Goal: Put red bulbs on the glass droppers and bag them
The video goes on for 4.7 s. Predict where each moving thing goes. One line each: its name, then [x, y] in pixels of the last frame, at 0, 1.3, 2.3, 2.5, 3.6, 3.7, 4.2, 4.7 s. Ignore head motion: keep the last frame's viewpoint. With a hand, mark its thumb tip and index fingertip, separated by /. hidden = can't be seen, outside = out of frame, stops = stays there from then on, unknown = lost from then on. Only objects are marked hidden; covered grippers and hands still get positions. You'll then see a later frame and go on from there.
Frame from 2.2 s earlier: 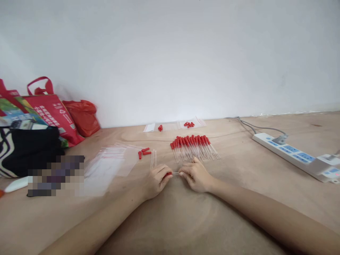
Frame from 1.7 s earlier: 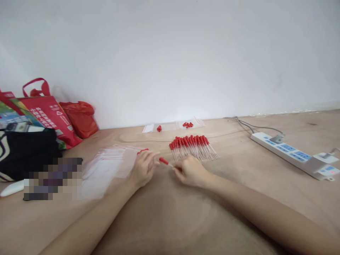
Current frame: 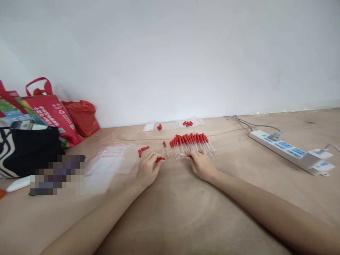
red rubber bulb: [159, 159] [172, 171] [183, 150] [169, 142] [167, 144] stops
glass dropper tube: [184, 157] [180, 170] [173, 151] [173, 148] hidden hidden hidden hidden
red rubber bulb: [140, 153] [140, 153] [140, 152] [140, 152] [150, 156] [149, 156] [146, 151] [167, 161]
glass dropper tube: [152, 156] [152, 156] [152, 156] [152, 156] [159, 155] [159, 156] [157, 162] [174, 173]
left hand: [162, 159]/[163, 160] [174, 171]/[175, 174] [147, 152]/[147, 151] [142, 152]/[141, 150] [154, 156]/[154, 156] [153, 156]/[153, 156] [149, 152]/[151, 149] [166, 163]/[171, 158]
right hand: [187, 157]/[186, 159] [187, 169]/[184, 171] [181, 154]/[179, 159] [173, 148]/[173, 149] [160, 157]/[164, 155] [161, 157]/[164, 155] [166, 164]/[168, 164] [181, 172]/[185, 172]

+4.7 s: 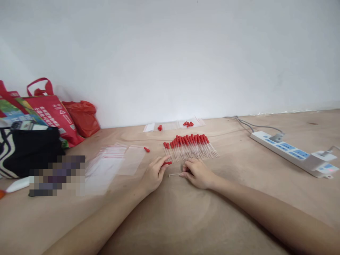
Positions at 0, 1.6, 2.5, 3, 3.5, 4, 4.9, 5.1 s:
red rubber bulb: [168, 163] [170, 172] [168, 142] [169, 142] hidden hidden hidden hidden
red rubber bulb: [147, 149] [147, 149] [147, 149] [151, 146] [154, 157] [167, 163] [171, 169] [170, 173]
glass dropper tube: hidden hidden hidden hidden [170, 157] [178, 165] [178, 170] [178, 173]
left hand: [167, 165]/[172, 159] [172, 174]/[174, 175] [144, 151]/[148, 152] [153, 149]/[152, 146] [159, 160]/[160, 156] [170, 166]/[167, 165] [173, 173]/[175, 175] [174, 175]/[175, 178]
right hand: [182, 174]/[185, 173] [183, 170]/[185, 175] [171, 147]/[172, 144] [164, 153]/[167, 151] [172, 158]/[174, 159] [185, 168]/[182, 168] [187, 171]/[183, 173] [185, 173]/[182, 176]

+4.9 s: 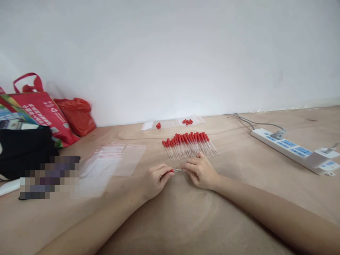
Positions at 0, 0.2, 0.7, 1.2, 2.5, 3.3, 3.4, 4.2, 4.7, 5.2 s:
red rubber bulb: [171, 171] [170, 175] [171, 170] [182, 134] hidden hidden hidden hidden hidden hidden
glass dropper tube: [178, 169] [178, 172] [177, 169] [185, 141] hidden hidden hidden hidden hidden hidden
clear zip bag: [130, 160] [130, 160] [130, 160] [129, 159] [152, 177] [162, 182] [163, 183] [169, 180] stops
left hand: [173, 173]/[175, 175] [174, 175]/[175, 178] [173, 172]/[176, 171] [140, 155]/[143, 150] [161, 187]/[161, 167] [171, 192]/[175, 169] [172, 191]/[175, 168] [168, 189]/[172, 169] stops
right hand: [187, 171]/[183, 172] [185, 172]/[182, 175] [182, 173]/[179, 175] [186, 141]/[185, 139] [183, 185]/[178, 171] [190, 213]/[176, 189] [190, 216]/[173, 190] [191, 198]/[180, 186] [182, 137]/[184, 135] [179, 133]/[180, 134]

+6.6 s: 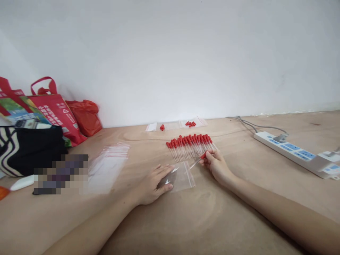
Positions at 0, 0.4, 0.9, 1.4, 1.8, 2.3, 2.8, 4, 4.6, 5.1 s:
glass dropper with red bulb: [199, 160] [182, 174] [175, 175] [176, 175] [179, 174] [179, 174] [180, 175] stops
glass dropper with red bulb: hidden hidden hidden [189, 137] [209, 143] [200, 157] [183, 170] [182, 172] stops
glass dropper with red bulb: hidden hidden hidden hidden hidden hidden hidden [209, 153] [190, 165] [181, 168]
left hand: [172, 185]/[176, 168] [172, 185]/[175, 167] [167, 183]/[171, 171] [165, 184]/[173, 174] [168, 187]/[175, 172] [168, 186]/[175, 170] [168, 185]/[174, 164] [169, 185]/[176, 173] [169, 185]/[175, 167] [170, 185]/[176, 168]
right hand: [205, 150]/[208, 154] [189, 172]/[190, 171] [193, 158]/[193, 160] [186, 137]/[186, 137] [212, 134]/[213, 134] [206, 149]/[209, 151] [190, 166]/[190, 167] [216, 141]/[216, 146] [195, 161]/[197, 158] [194, 161]/[190, 155]

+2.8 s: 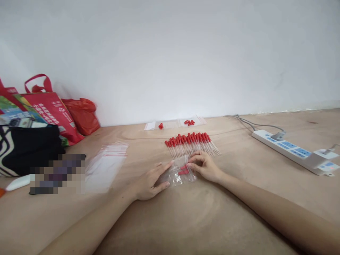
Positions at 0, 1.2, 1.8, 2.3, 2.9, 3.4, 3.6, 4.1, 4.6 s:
glass dropper with red bulb: hidden [207, 151] [189, 163] [180, 166] stops
glass dropper with red bulb: hidden hidden hidden hidden [199, 136] [204, 150] [201, 154] [182, 169] [181, 168]
left hand: [167, 184]/[172, 163] [168, 184]/[174, 172] [168, 183]/[173, 166] [168, 183]/[174, 167] [168, 185]/[177, 173] stops
right hand: [189, 165]/[188, 165] [214, 140]/[215, 145] [193, 159]/[195, 156] [193, 159]/[189, 154] [197, 136]/[196, 135] [208, 140]/[208, 140] [204, 146]/[207, 147] [195, 152]/[193, 155] [192, 139]/[193, 138]

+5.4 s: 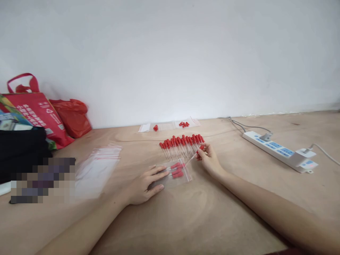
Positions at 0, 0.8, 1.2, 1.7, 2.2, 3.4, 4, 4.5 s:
clear zip bag: [173, 174] [173, 175] [173, 176] [173, 175] [172, 176] [144, 173] [145, 149] [145, 149]
glass dropper with red bulb: [197, 153] [195, 159] [183, 167] [175, 171] hidden hidden hidden hidden
left hand: [161, 187]/[170, 173] [162, 187]/[170, 173] [162, 187]/[170, 172] [162, 187]/[170, 172] [162, 187]/[170, 173] [144, 170]/[149, 161] [146, 155]/[149, 149] [109, 168]/[104, 173]
right hand: [198, 149]/[201, 146] [195, 158]/[200, 154] [186, 165]/[189, 165] [185, 165]/[183, 162] [185, 168]/[183, 164] [189, 167]/[187, 163] [190, 168]/[187, 167] [189, 170]/[186, 168]

